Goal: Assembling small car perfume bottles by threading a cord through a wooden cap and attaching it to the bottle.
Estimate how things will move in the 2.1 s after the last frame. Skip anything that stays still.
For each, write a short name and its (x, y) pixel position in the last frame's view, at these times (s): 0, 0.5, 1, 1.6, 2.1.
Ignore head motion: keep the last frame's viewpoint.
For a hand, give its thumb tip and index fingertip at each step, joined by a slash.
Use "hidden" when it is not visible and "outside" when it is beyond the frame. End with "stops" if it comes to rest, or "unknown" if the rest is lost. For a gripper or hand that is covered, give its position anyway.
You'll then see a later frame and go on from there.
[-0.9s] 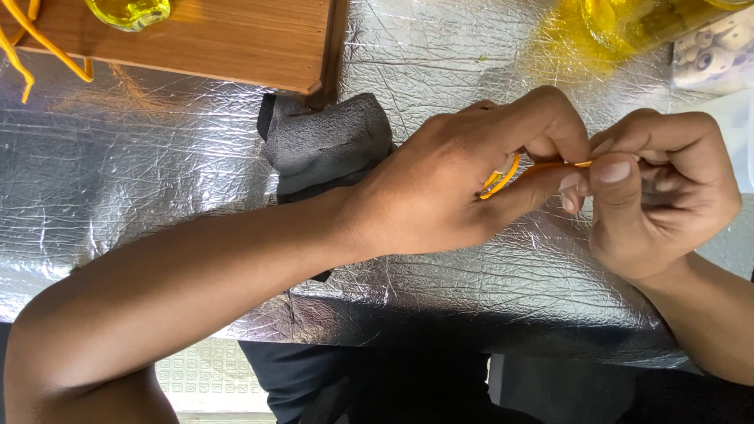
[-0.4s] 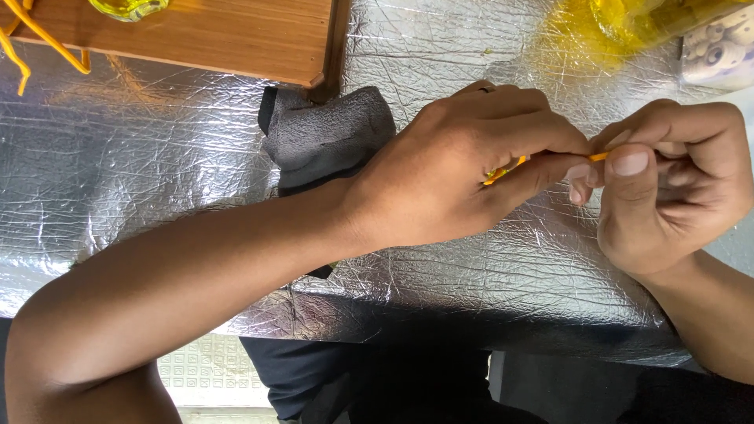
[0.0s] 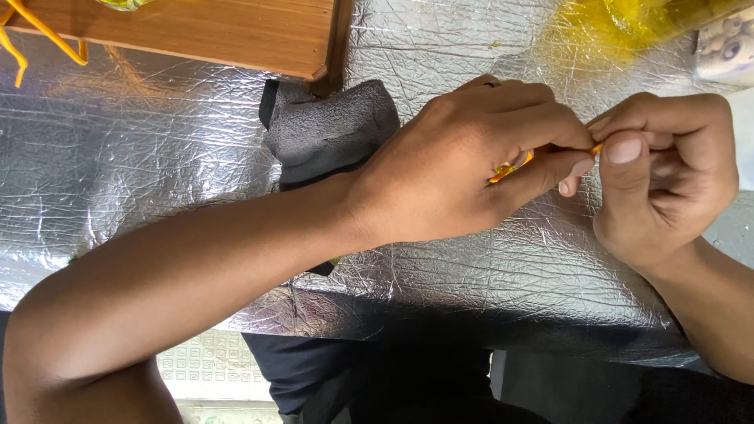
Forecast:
left hand: (581, 162)/(581, 173) (581, 172)/(577, 171) (576, 171)/(570, 176) (576, 167)/(566, 164) (562, 158)/(556, 162)
right hand: (623, 137)/(620, 123) (608, 141)/(636, 132) (600, 145)/(622, 141) (599, 149)/(583, 155) (594, 143)/(588, 138)

